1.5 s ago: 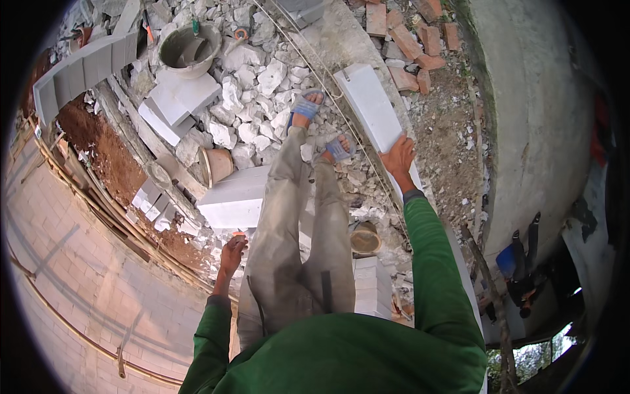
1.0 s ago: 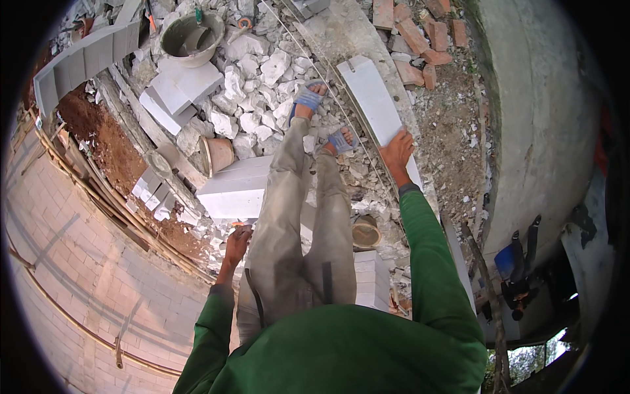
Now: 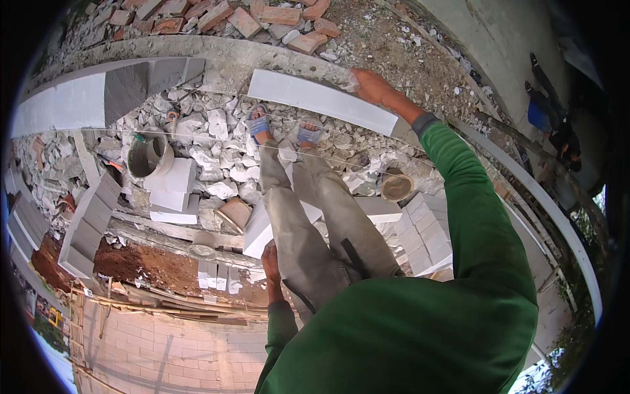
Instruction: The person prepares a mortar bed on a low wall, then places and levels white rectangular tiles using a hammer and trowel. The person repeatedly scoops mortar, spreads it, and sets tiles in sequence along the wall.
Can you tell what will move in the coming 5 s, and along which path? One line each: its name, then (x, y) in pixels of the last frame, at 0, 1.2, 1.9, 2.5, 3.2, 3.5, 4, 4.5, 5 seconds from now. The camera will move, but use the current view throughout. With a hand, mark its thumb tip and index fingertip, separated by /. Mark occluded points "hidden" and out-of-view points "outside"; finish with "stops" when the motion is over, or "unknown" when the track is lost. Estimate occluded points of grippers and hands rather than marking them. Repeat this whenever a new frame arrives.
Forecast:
left hand: (274, 244)/(279, 239) (243, 169)/(250, 159) (223, 126)/(220, 126) (103, 200)/(102, 187) (110, 251)/(111, 240) (124, 259)/(122, 250) (152, 264)/(149, 258) (133, 218)/(137, 215) (177, 186)/(162, 165)
right hand: (356, 87)/(351, 72) (267, 241)/(265, 242) (228, 237)/(228, 239) (255, 239)/(256, 238) (251, 232)/(252, 230) (267, 248)/(267, 244) (254, 285)/(254, 280) (248, 268)/(249, 265) (267, 239)/(278, 237)

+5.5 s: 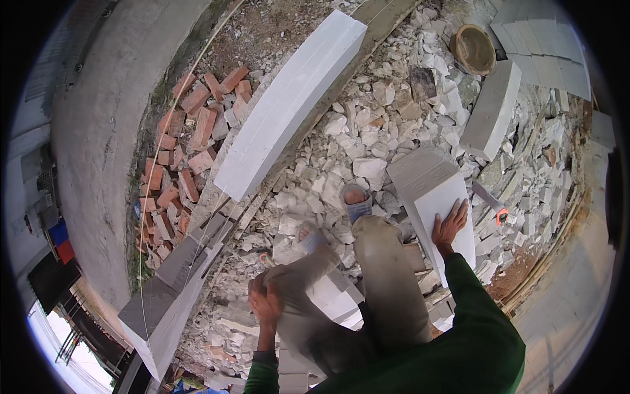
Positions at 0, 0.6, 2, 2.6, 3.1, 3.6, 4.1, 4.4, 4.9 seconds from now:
claw hammer with orange and black handle: (276, 323) (276, 323) (281, 319) (258, 354) (243, 298) (347, 266) (380, 146) (364, 126) (346, 123)
left hand: (272, 283)/(263, 276) (263, 246)/(248, 244) (290, 309)/(292, 312) (263, 343)/(264, 342) (255, 317)/(246, 316) (304, 289)/(295, 287) (262, 169)/(228, 144) (250, 181)/(222, 154) (254, 186)/(222, 161)
right hand: (438, 214)/(460, 201) (440, 202)/(453, 180) (390, 137)/(388, 122) (375, 170)/(373, 160) (338, 226)/(329, 240) (355, 257)/(358, 257) (378, 149)/(372, 160) (365, 123)/(360, 133) (341, 119)/(335, 127)

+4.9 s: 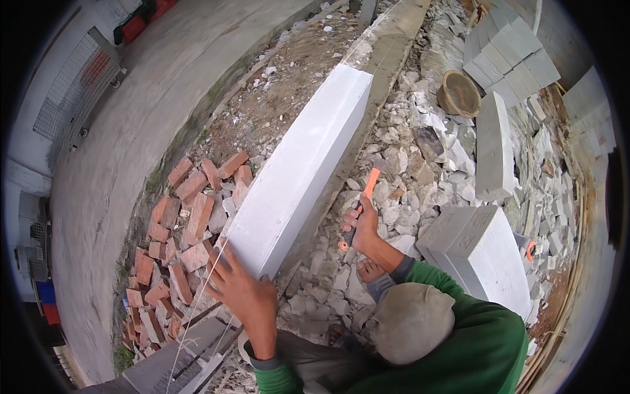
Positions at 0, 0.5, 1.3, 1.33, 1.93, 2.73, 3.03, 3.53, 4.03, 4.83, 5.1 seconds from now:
claw hammer with orange and black handle: (365, 197) (370, 236) (327, 254) (328, 256) (371, 163) (335, 166) (331, 163) (314, 184) (308, 205) (303, 207) (320, 183)
left hand: (263, 282)/(220, 244) (262, 277)/(223, 241) (255, 280)/(223, 243) (256, 280)/(223, 243) (278, 236)/(255, 211) (280, 226)/(258, 206) (285, 218)/(259, 204) (287, 225)/(262, 213) (285, 235)/(276, 230) (274, 240)/(268, 234) (314, 227)/(306, 224)
right hand: (360, 193)/(354, 204) (359, 243)/(368, 244) (329, 264)/(334, 247) (330, 264)/(336, 248) (376, 183)/(385, 192) (338, 179)/(352, 173) (337, 176)/(351, 180) (320, 196)/(343, 192) (308, 218)/(325, 212) (303, 224)/(322, 215) (327, 197)/(345, 205)

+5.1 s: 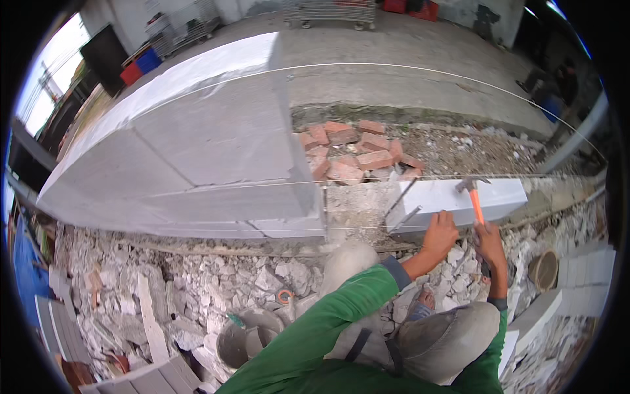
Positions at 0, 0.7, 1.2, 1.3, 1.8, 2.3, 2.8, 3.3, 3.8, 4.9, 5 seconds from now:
claw hammer with orange and black handle: (478, 214) (500, 230) (500, 238) (499, 239) (497, 236) (493, 243) (489, 233) (483, 217) (470, 269) (454, 291) (454, 291)
left hand: (449, 233)/(445, 227) (441, 291)/(438, 283) (445, 290)/(444, 285) (446, 289)/(446, 284) (447, 284)/(449, 279) (447, 265)/(449, 262) (444, 215)/(448, 197) (431, 208)/(434, 202) (446, 255)/(455, 241) (434, 282)/(435, 278) (434, 281)/(435, 278)
right hand: (476, 222)/(475, 236) (499, 234)/(497, 250) (498, 244)/(494, 255) (498, 244)/(494, 255) (495, 241)/(491, 254) (488, 250)/(482, 260) (487, 239)/(482, 255) (480, 221)/(480, 234) (465, 274)/(469, 278) (445, 300)/(452, 300) (445, 299)/(452, 300)

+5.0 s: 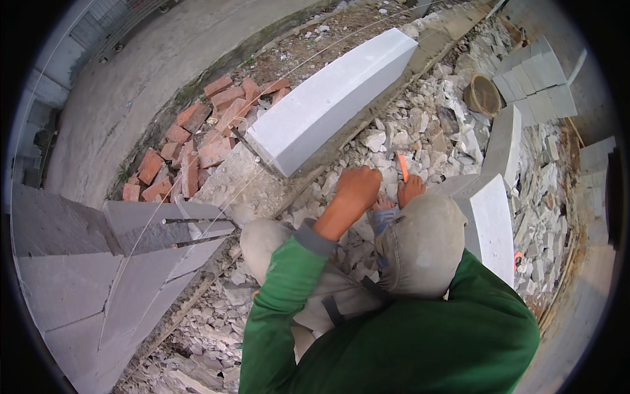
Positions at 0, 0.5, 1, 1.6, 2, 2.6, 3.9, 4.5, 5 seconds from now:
claw hammer with orange and black handle: (404, 170) (404, 171) (401, 171) (398, 174) (399, 178) (410, 190) (411, 194) (413, 193) (403, 119)
left hand: (369, 188)/(368, 184) (368, 187)/(367, 183) (367, 192)/(364, 180) (364, 155)/(363, 138) (313, 137)/(297, 95) (302, 147)/(296, 101) (302, 152)/(295, 107) (302, 152)/(297, 107) (304, 160)/(294, 113)
right hand: (401, 183)/(408, 179) (400, 183)/(407, 181) (397, 185)/(405, 181) (395, 186)/(402, 180) (396, 190)/(402, 187) (402, 197)/(408, 197) (405, 205)/(409, 196) (406, 201)/(413, 194) (409, 121)/(395, 131)

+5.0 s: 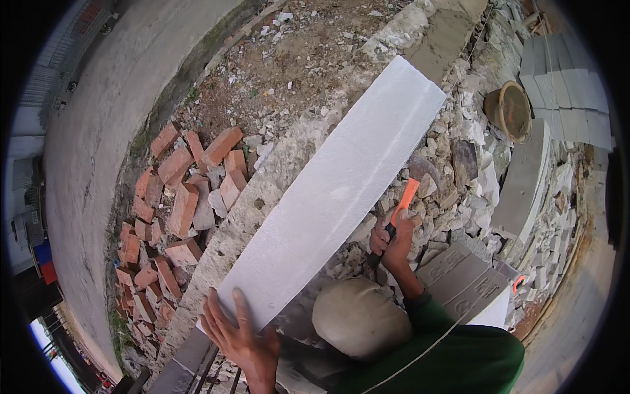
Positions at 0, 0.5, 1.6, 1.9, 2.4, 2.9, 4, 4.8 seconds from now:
claw hammer with orange and black handle: (402, 207) (400, 226) (353, 272) (353, 272) (365, 267) (380, 253) (372, 247) (372, 246)
left hand: (265, 329)/(236, 293) (266, 328)/(240, 291) (228, 342)/(215, 323) (229, 341)/(216, 322) (225, 339)/(213, 320) (221, 330)/(205, 313) (277, 304)/(272, 303) (267, 305)/(258, 304)
right hand: (410, 212)/(389, 225) (396, 233)/(380, 238) (362, 272)/(351, 275) (356, 274)/(347, 275) (357, 278)/(361, 269) (378, 265)/(388, 257) (371, 262)/(380, 254) (371, 260)/(378, 254)

